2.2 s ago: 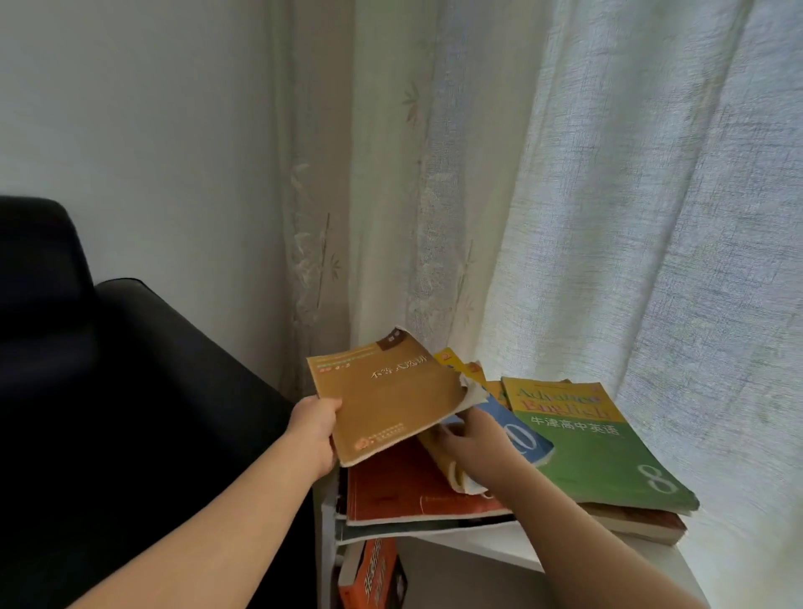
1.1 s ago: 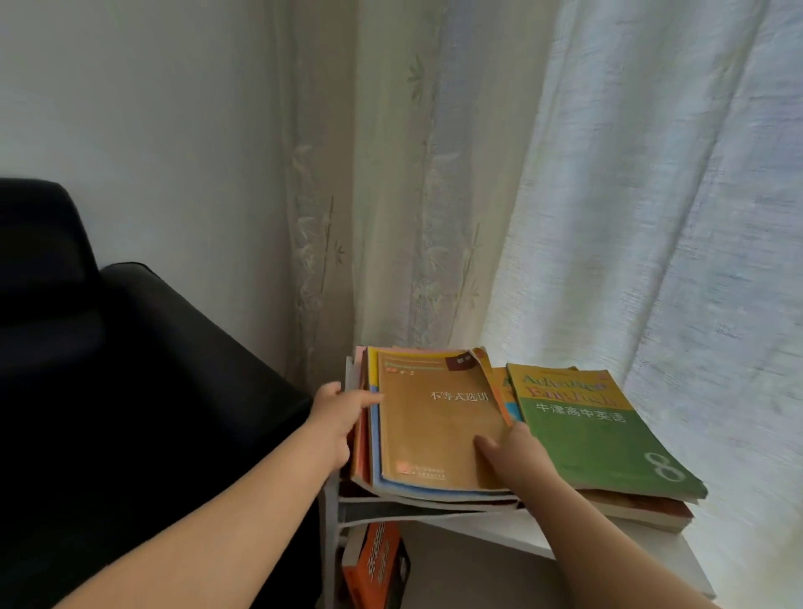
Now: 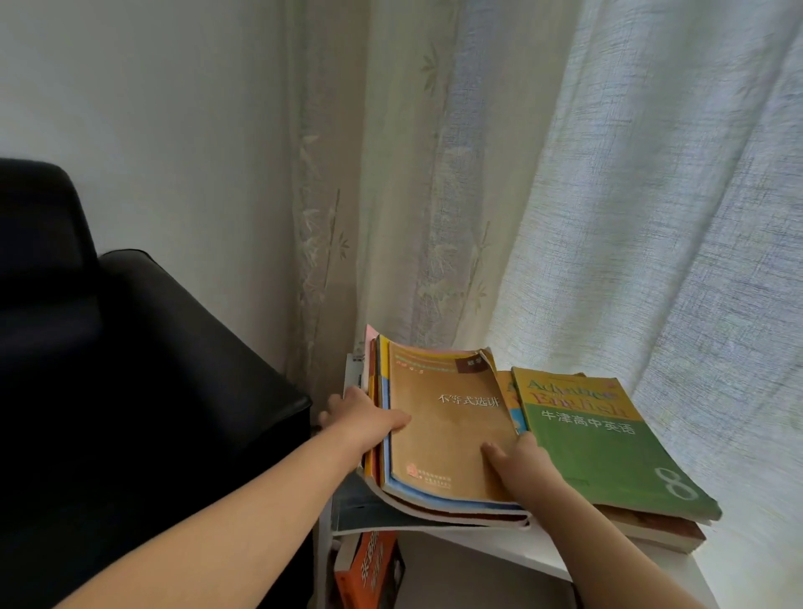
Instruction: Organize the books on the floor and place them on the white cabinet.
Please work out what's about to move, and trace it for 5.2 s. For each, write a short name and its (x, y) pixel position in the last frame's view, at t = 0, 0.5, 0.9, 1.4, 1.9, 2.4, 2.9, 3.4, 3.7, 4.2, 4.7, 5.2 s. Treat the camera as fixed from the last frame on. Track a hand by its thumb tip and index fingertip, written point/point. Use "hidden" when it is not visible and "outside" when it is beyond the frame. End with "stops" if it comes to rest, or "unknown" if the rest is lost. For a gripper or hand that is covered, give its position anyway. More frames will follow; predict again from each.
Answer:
stack of textbooks with brown cover: (445, 427) (443, 425) (444, 423) (460, 418) (512, 317) (467, 364) (461, 367) (444, 537) outside outside outside (426, 592)
left hand: (406, 412)/(363, 397) (404, 421)/(363, 408) (397, 393)/(360, 391) (441, 413)/(397, 363) (446, 341)/(412, 277) (438, 347)/(410, 305) (428, 356)/(406, 314) (389, 530)/(359, 449) outside/(374, 582) outside outside (423, 596)/(397, 568)
right hand: (481, 437)/(515, 434) (482, 438)/(514, 436) (485, 437)/(516, 435) (483, 418)/(508, 435) (545, 319)/(570, 306) (495, 360)/(519, 336) (493, 388)/(518, 364) (489, 586)/(519, 510) outside outside outside (479, 602)/(490, 594)

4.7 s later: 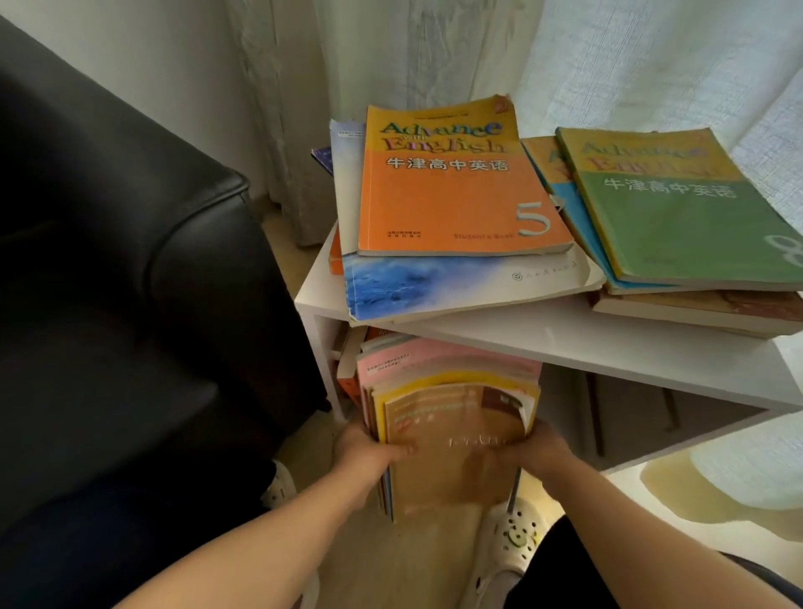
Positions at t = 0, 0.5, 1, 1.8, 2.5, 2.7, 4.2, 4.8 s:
stack of textbooks with brown cover: (449, 442) (438, 390) (433, 392) (491, 412) (501, 406) (494, 406) (498, 384) (498, 384)
orange English textbook 5: (452, 180) (452, 180) (452, 180) (452, 180) (452, 180) (452, 180) (455, 178) (498, 135)
white and blue physics textbook: (445, 276) (445, 276) (445, 276) (445, 276) (445, 276) (445, 276) (445, 276) (432, 188)
left hand: (420, 450)/(396, 416) (436, 393)/(407, 370) (435, 386)/(394, 380) (474, 408)/(456, 413) (437, 404)/(443, 408) (440, 392)/(434, 388) (399, 235)/(383, 194) (381, 111)/(417, 149)
right hand: (475, 458)/(492, 427) (495, 393)/(506, 384) (483, 403)/(487, 402) (498, 409)/(496, 413) (487, 424)/(481, 436) (479, 408)/(478, 398) (429, 269)/(466, 251) (557, 186)/(542, 201)

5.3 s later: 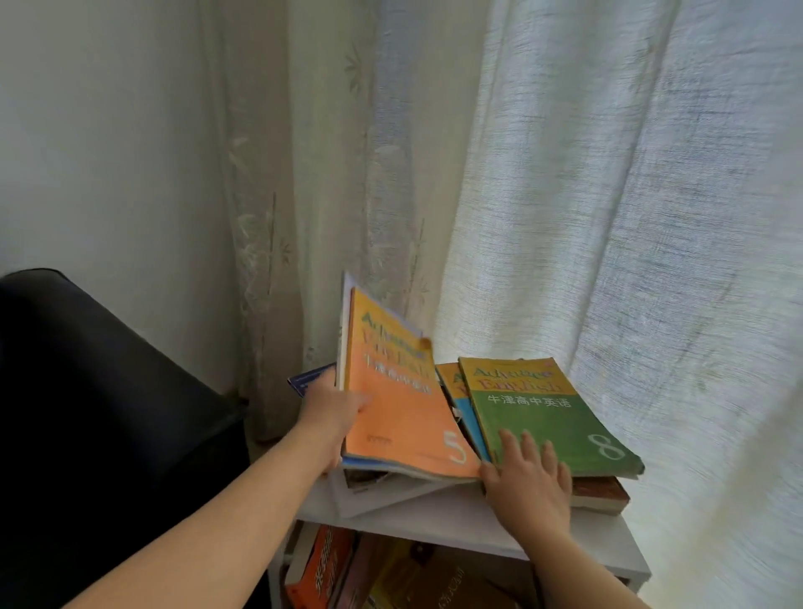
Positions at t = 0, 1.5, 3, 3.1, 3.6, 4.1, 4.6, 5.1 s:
orange English textbook 5: (395, 392) (380, 457) outside outside outside outside outside outside
white and blue physics textbook: (376, 465) (374, 487) (269, 464) (276, 465) (261, 487) outside outside (346, 565)
green English textbook 8: (540, 414) (412, 400) (407, 503) (418, 514) (409, 512) outside outside outside
left hand: (365, 396)/(363, 373) (380, 389)/(361, 392) (348, 488)/(323, 494) (363, 496)/(345, 496) (347, 524)/(344, 510) outside outside (412, 590)/(394, 590)
right hand: (482, 450)/(501, 419) (434, 413)/(436, 413) (453, 600)/(456, 568) outside/(462, 588) outside/(474, 572) outside outside outside

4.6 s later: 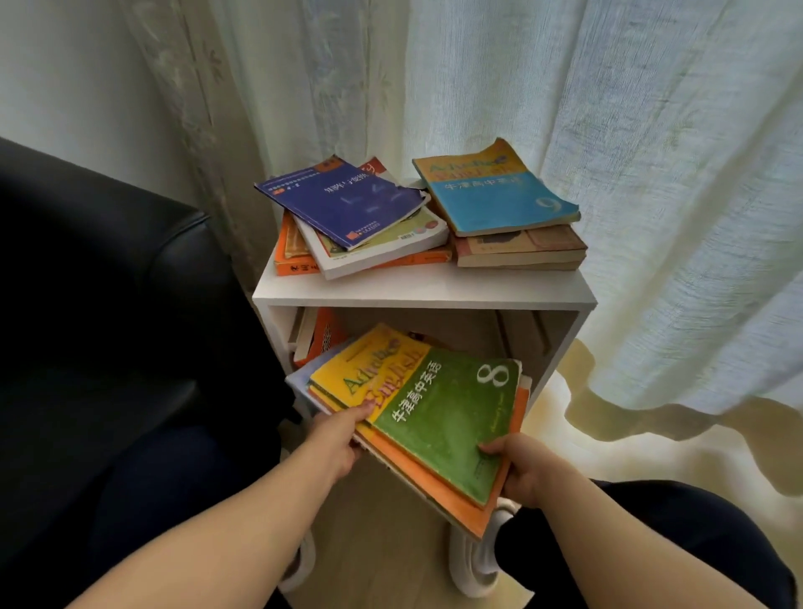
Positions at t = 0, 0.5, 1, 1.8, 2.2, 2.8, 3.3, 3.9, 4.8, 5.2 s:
stack of textbooks with brown cover: hidden hidden hidden (413, 373) (416, 384) (419, 377) (375, 365) (342, 369) (438, 348) (440, 338)
orange English textbook 5: (427, 477) (437, 399) (431, 377) (450, 357) (450, 361) (448, 363) (457, 394) stops
white and blue physics textbook: (307, 379) (345, 353) (381, 360) (434, 369) (436, 373) (433, 374) (414, 401) stops
green English textbook 8: (424, 404) (436, 363) (446, 356) (474, 353) (474, 355) (471, 357) (438, 359) stops
left hand: (376, 408)/(364, 400) (402, 359)/(388, 364) (416, 358)/(408, 357) (380, 359)/(381, 357) (399, 352)/(394, 364) (398, 338)/(387, 341) (354, 328)/(332, 333) (304, 331)/(298, 347) (388, 317)/(382, 330) (376, 314)/(388, 314)
right hand: (484, 458)/(472, 439) (483, 399)/(483, 384) (426, 400)/(440, 362) (453, 374)/(451, 368) (454, 381)/(449, 372) (456, 383)/(450, 374) (383, 409)/(395, 365) (354, 436)/(358, 368) (438, 367)/(436, 329) (456, 372)/(448, 339)

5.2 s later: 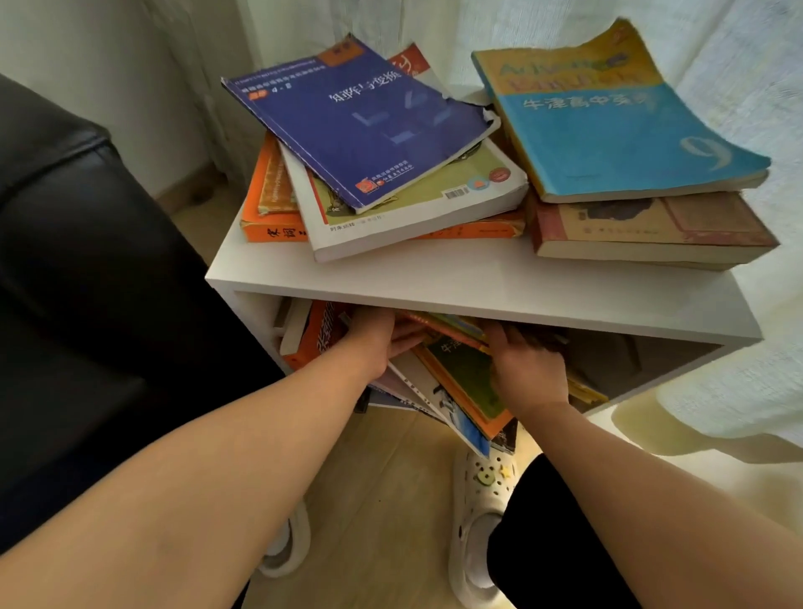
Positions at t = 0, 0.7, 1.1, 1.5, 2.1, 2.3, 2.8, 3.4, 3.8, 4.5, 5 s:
stack of textbooks with brown cover: (483, 337) (489, 364) (503, 364) (502, 366) (471, 365) (471, 368) (464, 370) (465, 372) (469, 377) (473, 364) (464, 353)
orange English textbook 5: (462, 399) (437, 366) (464, 388) (469, 393) (446, 421) (430, 409) (443, 425) (439, 426) (447, 427) (410, 398) (436, 436)
white and blue physics textbook: (433, 396) (411, 379) (414, 377) (418, 379) (388, 375) (377, 374) (391, 426) (387, 428) (397, 433) (388, 408) (383, 445)
left hand: (396, 293)/(413, 294) (420, 358)/(430, 354) (448, 357)/(448, 351) (447, 355)/(445, 354) (405, 314)/(397, 338) (402, 328)/(397, 345) (401, 371)/(379, 363) (403, 370)/(368, 367) (401, 360)/(397, 367) (395, 344)/(396, 345) (383, 318)/(384, 321)
right hand: (498, 382)/(491, 334) (463, 372)/(467, 360) (474, 361)/(484, 361) (471, 358)/(482, 360) (451, 402)/(451, 379) (428, 420)/(449, 376) (477, 428)/(454, 374) (463, 425)/(450, 377) (469, 429)/(461, 371) (440, 401)/(435, 361) (420, 364)/(419, 349)

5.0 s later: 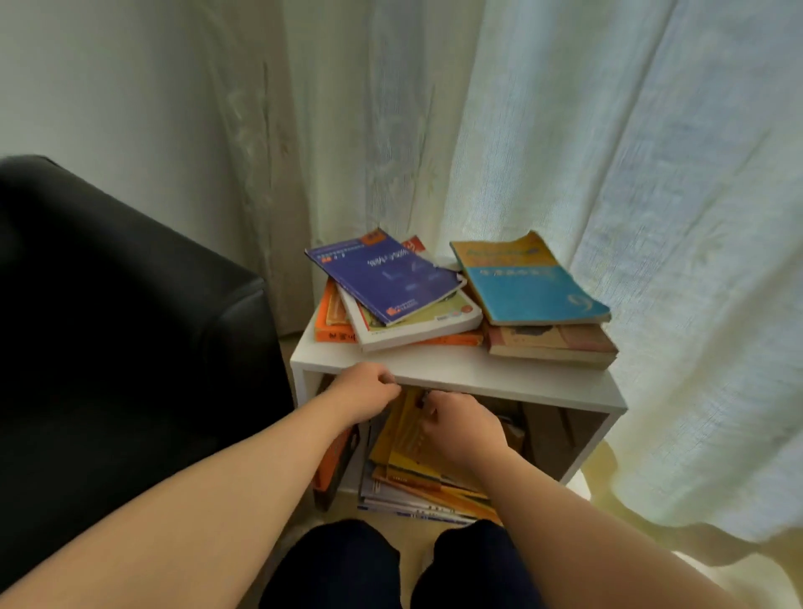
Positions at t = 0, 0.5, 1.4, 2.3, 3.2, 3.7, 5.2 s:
blue English textbook 9: (527, 280) (527, 280) (533, 277) (540, 269) (548, 295) (542, 293) (489, 474)
dark blue math textbook: (385, 275) (386, 271) (385, 266) (388, 281) (485, 305) (488, 296) (462, 514)
left hand: (399, 382)/(398, 386) (394, 284)/(390, 268) (388, 282)/(385, 290) (362, 293)/(333, 273) (458, 310)/(454, 311) (465, 295)/(467, 298) (421, 470)/(414, 470)
right hand: (422, 412)/(420, 406) (438, 303)/(434, 292) (503, 291)/(500, 280) (550, 266)/(543, 280) (579, 316)/(584, 311) (568, 314)/(586, 312) (513, 549)/(508, 538)

